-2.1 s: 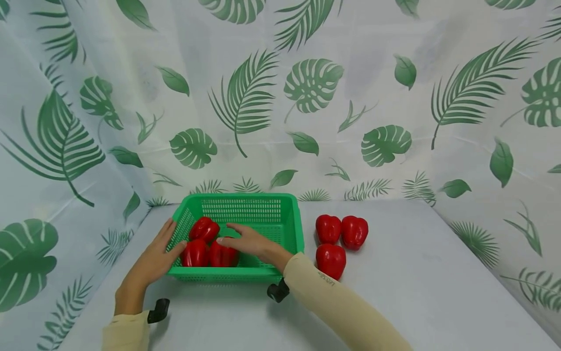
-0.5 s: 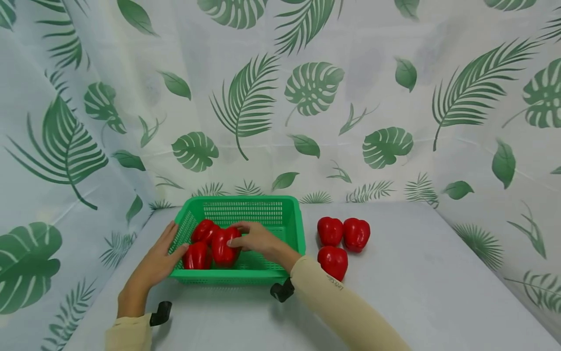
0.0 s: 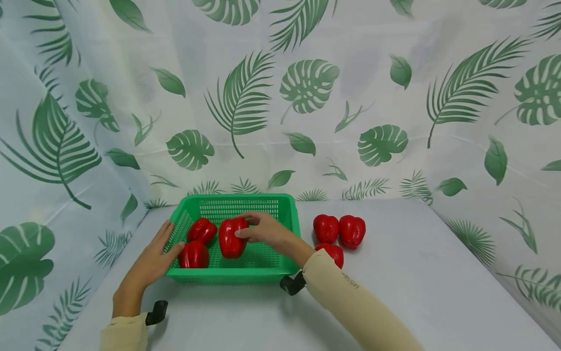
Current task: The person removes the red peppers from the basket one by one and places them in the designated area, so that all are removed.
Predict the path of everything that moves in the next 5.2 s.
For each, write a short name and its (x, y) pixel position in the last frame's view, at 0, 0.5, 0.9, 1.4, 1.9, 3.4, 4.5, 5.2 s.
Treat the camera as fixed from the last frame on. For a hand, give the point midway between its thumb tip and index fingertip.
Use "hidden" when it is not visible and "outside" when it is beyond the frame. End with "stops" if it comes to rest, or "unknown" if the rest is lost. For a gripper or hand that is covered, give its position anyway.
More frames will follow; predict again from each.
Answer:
red bell pepper: (233, 238) (251, 231) (264, 227) (281, 226) (298, 223) (361, 243) (359, 266) (354, 263)
right hand: (246, 227) (265, 220) (277, 217) (294, 214) (312, 213) (376, 233) (372, 255) (377, 245)

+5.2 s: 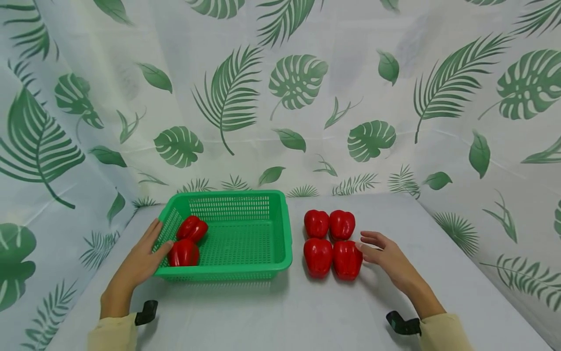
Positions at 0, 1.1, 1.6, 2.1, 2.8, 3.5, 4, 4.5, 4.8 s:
right hand: (366, 239) (321, 203) (289, 195) (254, 193) (222, 190) (209, 198) (202, 208) (203, 217) (202, 220)

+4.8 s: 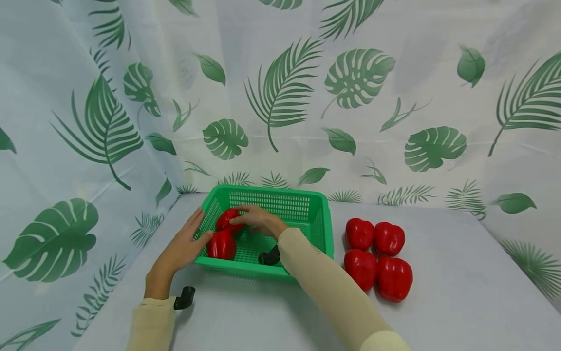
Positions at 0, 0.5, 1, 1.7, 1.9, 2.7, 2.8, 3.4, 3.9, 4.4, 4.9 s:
red bell pepper: (231, 221) (230, 221) (230, 222) (235, 222) (236, 221) (245, 214) (248, 213) (267, 207) (294, 203) (332, 203) (380, 204)
right hand: (242, 215) (243, 219) (246, 218) (249, 217) (251, 216) (261, 208) (264, 206) (283, 200) (311, 197) (350, 199) (398, 201)

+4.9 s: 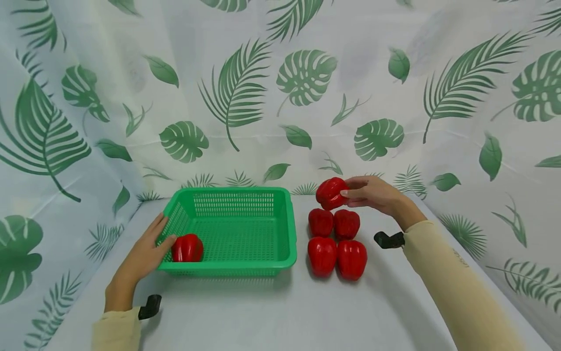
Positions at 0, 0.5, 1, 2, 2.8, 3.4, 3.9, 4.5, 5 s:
red bell pepper: (332, 193) (371, 198) (387, 223) (371, 229) stops
right hand: (350, 189) (390, 193) (407, 217) (385, 222) (377, 205) (360, 192) (341, 183) (317, 177) (291, 178)

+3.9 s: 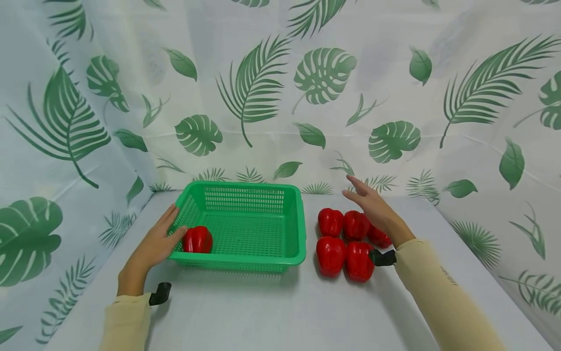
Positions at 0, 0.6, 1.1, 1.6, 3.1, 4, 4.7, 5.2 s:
right hand: (354, 183) (330, 176) (304, 177) (278, 179) (215, 201) (205, 229) (204, 234) (211, 227)

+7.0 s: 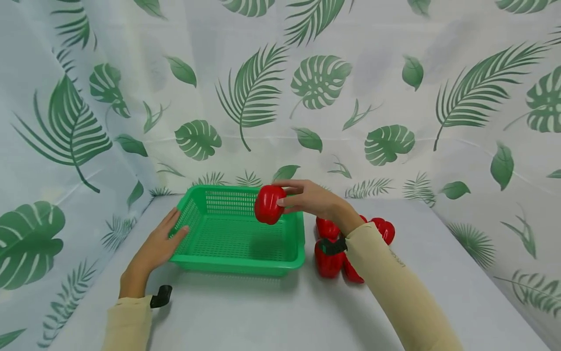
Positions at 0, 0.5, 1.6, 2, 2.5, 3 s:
red bell pepper: (270, 204) (299, 207) (375, 235) (395, 250) (394, 266) (391, 264)
right hand: (284, 195) (315, 200) (394, 229) (414, 244) (412, 259) (405, 255)

